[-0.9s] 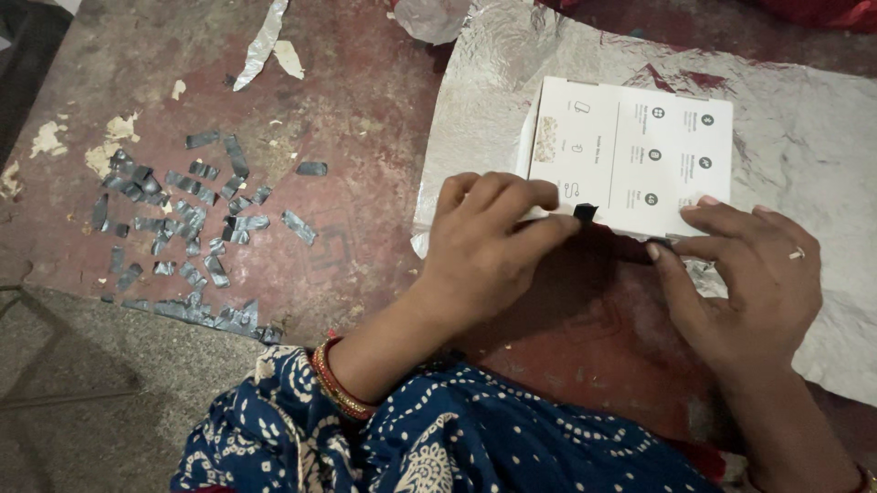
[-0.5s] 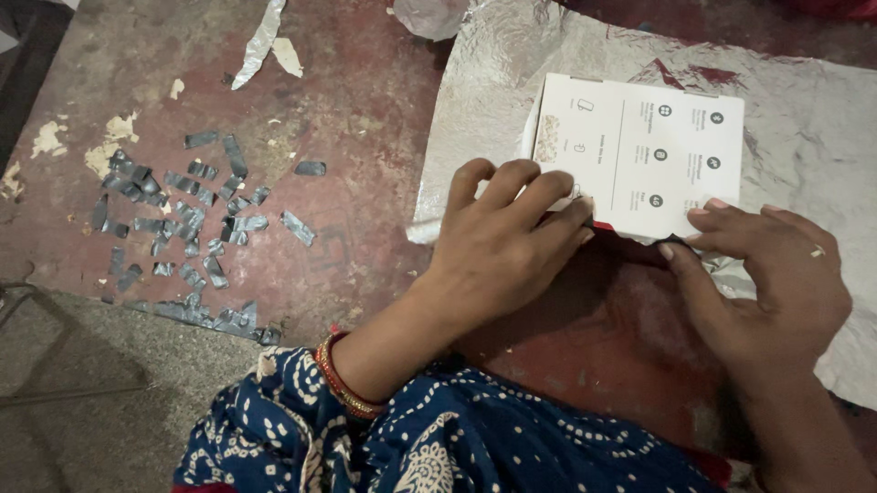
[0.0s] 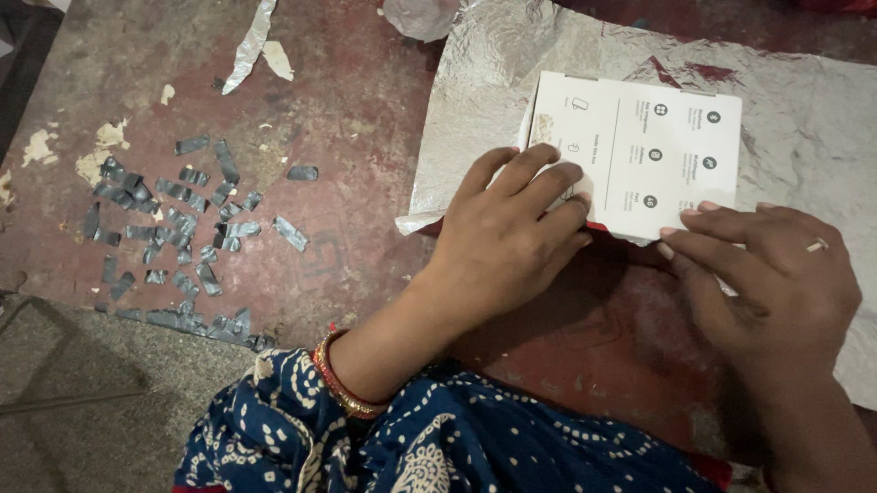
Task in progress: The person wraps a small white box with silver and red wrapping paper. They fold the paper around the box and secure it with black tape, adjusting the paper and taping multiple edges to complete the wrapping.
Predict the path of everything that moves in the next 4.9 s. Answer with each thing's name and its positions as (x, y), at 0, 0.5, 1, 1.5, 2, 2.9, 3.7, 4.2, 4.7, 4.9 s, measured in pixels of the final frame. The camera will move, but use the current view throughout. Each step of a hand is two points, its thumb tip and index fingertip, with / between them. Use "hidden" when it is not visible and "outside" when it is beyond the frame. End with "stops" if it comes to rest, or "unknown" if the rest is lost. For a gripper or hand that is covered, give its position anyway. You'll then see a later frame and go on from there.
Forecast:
small white box: (633, 156) (630, 156) (636, 157) (628, 158) (627, 157) (634, 148) (619, 144) stops
silver and red wrapping paper: (669, 171) (667, 169) (672, 171) (670, 172) (669, 169) (661, 150) (583, 130) stops
black tape piece: (667, 240) (666, 234) hidden hidden hidden (662, 240) (665, 223) (668, 212) stops
left hand: (582, 240)/(580, 206) (588, 240)/(578, 211) (591, 239)/(581, 205) (587, 239)/(581, 203) (585, 220)/(575, 203) (567, 172)/(569, 155) (290, 244)/(285, 229) outside outside (287, 111)/(291, 86)
right hand: (676, 248)/(682, 242) (672, 244)/(682, 228) (673, 246)/(680, 237) (658, 249)/(672, 231) (653, 249)/(671, 234) (661, 254)/(672, 224) unknown

